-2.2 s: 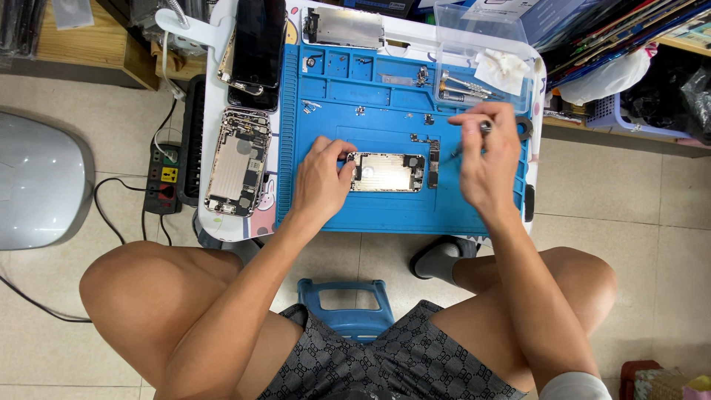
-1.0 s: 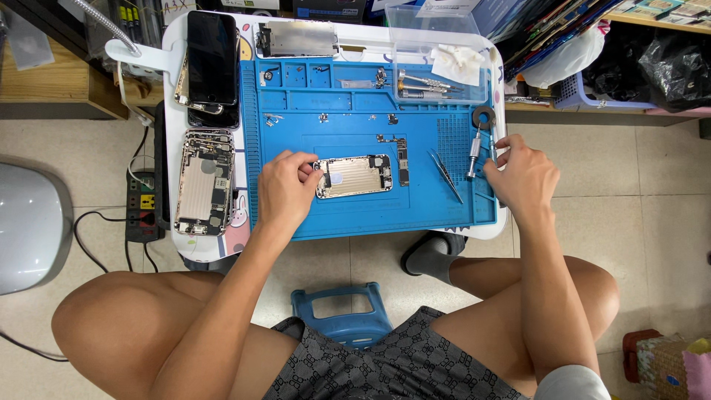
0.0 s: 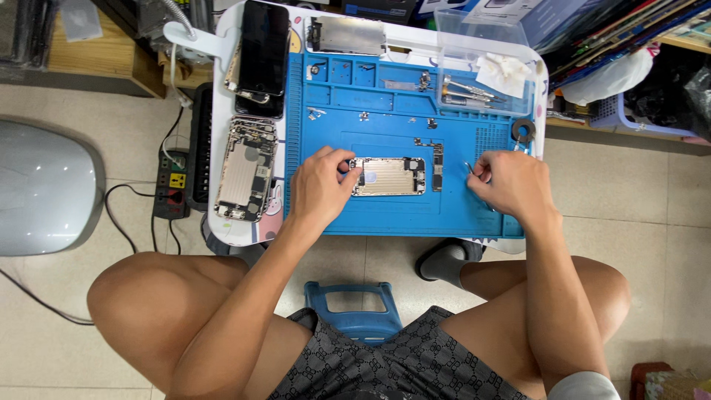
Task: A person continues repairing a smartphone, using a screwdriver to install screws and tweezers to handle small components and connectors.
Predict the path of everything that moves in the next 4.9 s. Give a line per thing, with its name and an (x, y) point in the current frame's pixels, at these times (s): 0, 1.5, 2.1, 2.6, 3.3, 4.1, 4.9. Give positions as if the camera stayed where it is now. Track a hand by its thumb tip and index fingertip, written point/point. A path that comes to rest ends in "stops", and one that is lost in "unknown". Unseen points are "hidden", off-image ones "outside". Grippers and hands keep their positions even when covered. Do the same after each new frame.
curved metal tweezers: (473, 171) (355, 127) (392, 178) (376, 187) (372, 185) stops
left hand: (358, 173)/(353, 159) (354, 179)/(349, 154) (346, 169)/(349, 152) (345, 198)/(351, 189) (347, 196)/(350, 197) stops
right hand: (470, 178)/(484, 181) (352, 130)/(344, 125) (395, 176)/(389, 175) (383, 180)/(379, 183) (378, 183)/(375, 184) (384, 180)/(380, 181) (379, 187)/(379, 194)

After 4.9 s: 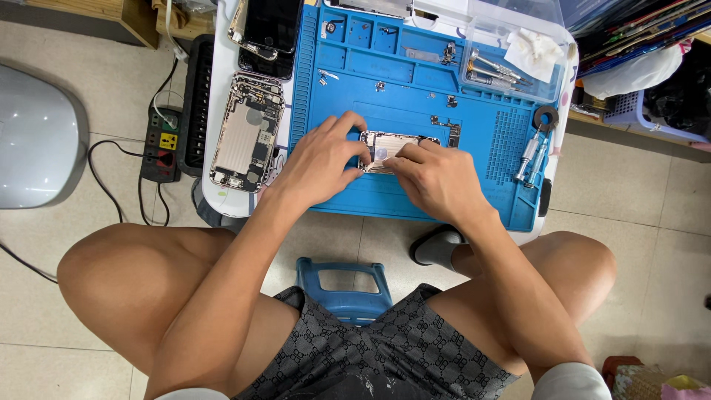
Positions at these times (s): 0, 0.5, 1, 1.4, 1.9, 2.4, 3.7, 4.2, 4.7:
curved metal tweezers: (382, 164) (383, 164) (382, 164) (380, 165) (382, 165) (383, 163) (390, 161) (410, 142) (411, 126)
left hand: (357, 172)/(359, 169) (356, 172)/(358, 168) (357, 172)/(358, 168) (358, 172)/(359, 169) (357, 172)/(361, 165) (355, 175)/(381, 129) (356, 172)/(384, 142) (360, 171)/(374, 144) (361, 173)/(374, 146)
right hand: (396, 164)/(394, 172) (397, 163)/(393, 167) (397, 162)/(392, 165) (395, 162)/(392, 168) (397, 164)/(392, 168) (397, 164)/(395, 170) (401, 161)/(397, 165) (422, 143)/(413, 140) (415, 129)/(409, 117)

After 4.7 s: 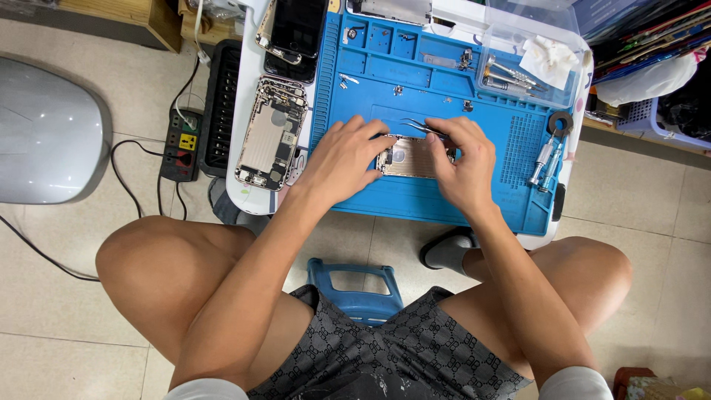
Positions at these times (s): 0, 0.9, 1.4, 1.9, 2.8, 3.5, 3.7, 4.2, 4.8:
curved metal tweezers: (428, 130) (366, 89) (363, 89) (426, 109) (489, 142) (498, 141) (487, 150) (477, 149) (481, 148)
left hand: (377, 174)/(390, 149) (382, 169)/(378, 153) (382, 169)/(378, 152) (402, 138)/(397, 118) (469, 132)/(476, 131) (453, 130)/(461, 132) (448, 133)/(454, 137) (446, 138)/(449, 144) (441, 139)/(449, 143)
right hand: (432, 132)/(426, 121) (379, 92)/(369, 86) (377, 91)/(368, 86) (438, 111)/(425, 109) (493, 147)/(492, 139) (503, 146)/(504, 134) (492, 153)/(491, 142) (488, 152)/(482, 147) (491, 150)/(485, 146)

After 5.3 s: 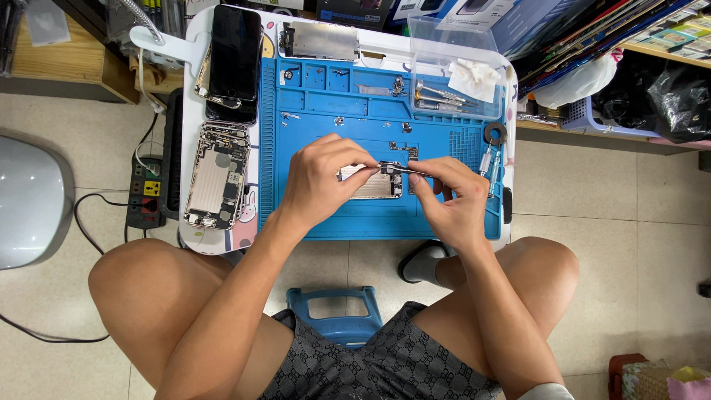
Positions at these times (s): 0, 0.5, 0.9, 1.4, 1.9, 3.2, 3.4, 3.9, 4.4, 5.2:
curved metal tweezers: (408, 170) (406, 170) (406, 169) (403, 170) (405, 169) (368, 197) stops
left hand: (371, 164)/(376, 168) (371, 164)/(376, 167) (370, 163)/(375, 166) (370, 164)/(375, 168) (362, 179)/(365, 163) (330, 202)/(338, 166) stops
right hand: (415, 172)/(407, 162) (414, 172)/(408, 164) (415, 172)/(407, 163) (413, 171)/(405, 168) (410, 170)/(402, 165) (377, 201)/(370, 195) stops

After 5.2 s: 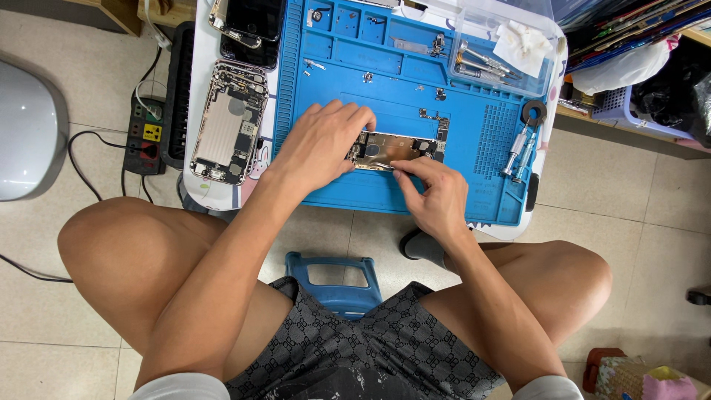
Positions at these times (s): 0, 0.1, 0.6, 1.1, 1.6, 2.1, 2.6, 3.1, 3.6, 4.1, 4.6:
curved metal tweezers: (389, 166) (388, 166) (389, 165) (400, 153) (408, 128) (329, 75) (324, 73) (331, 74) (325, 73) (412, 120) (432, 134)
open gold phone housing: (393, 152) (393, 153) (392, 151) (388, 149) (385, 150) (376, 157) (380, 155) (388, 155) (387, 154) (394, 152) (394, 152)
left hand: (348, 169)/(368, 132) (348, 168)/(367, 131) (348, 166)/(365, 130) (349, 165)/(356, 133) (348, 169)/(361, 131) (350, 179)/(350, 142) (355, 175)/(350, 139) (358, 171)/(358, 134) (361, 172)/(360, 133) (382, 136)/(376, 104) (401, 127)/(409, 123)
right hand: (402, 169)/(391, 165) (401, 169)/(391, 165) (401, 167)/(390, 163) (411, 156)/(403, 150) (412, 133)/(406, 119) (342, 80)/(333, 72) (339, 75)/(328, 71) (346, 77)/(335, 71) (339, 71)/(331, 70) (422, 126)/(415, 118) (440, 137)/(433, 126)

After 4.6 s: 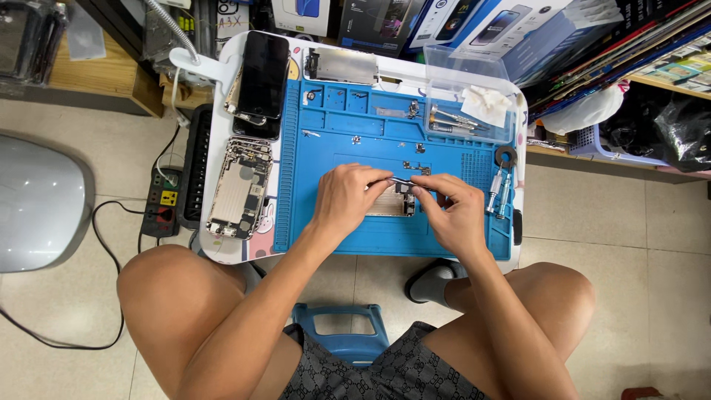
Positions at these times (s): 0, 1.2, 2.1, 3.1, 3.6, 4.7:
curved metal tweezers: (410, 183) (422, 171) (418, 178) (412, 184) (411, 181) (392, 213)
left hand: (384, 180)/(391, 175) (389, 167)/(399, 156) (386, 178)/(390, 171) (386, 181)/(387, 177) (383, 181)/(388, 176) (348, 216)/(369, 185)
right hand: (417, 185)/(410, 177) (428, 178)/(424, 167) (422, 180)/(419, 173) (421, 184)/(415, 180) (421, 182)/(416, 181) (402, 218)/(396, 211)

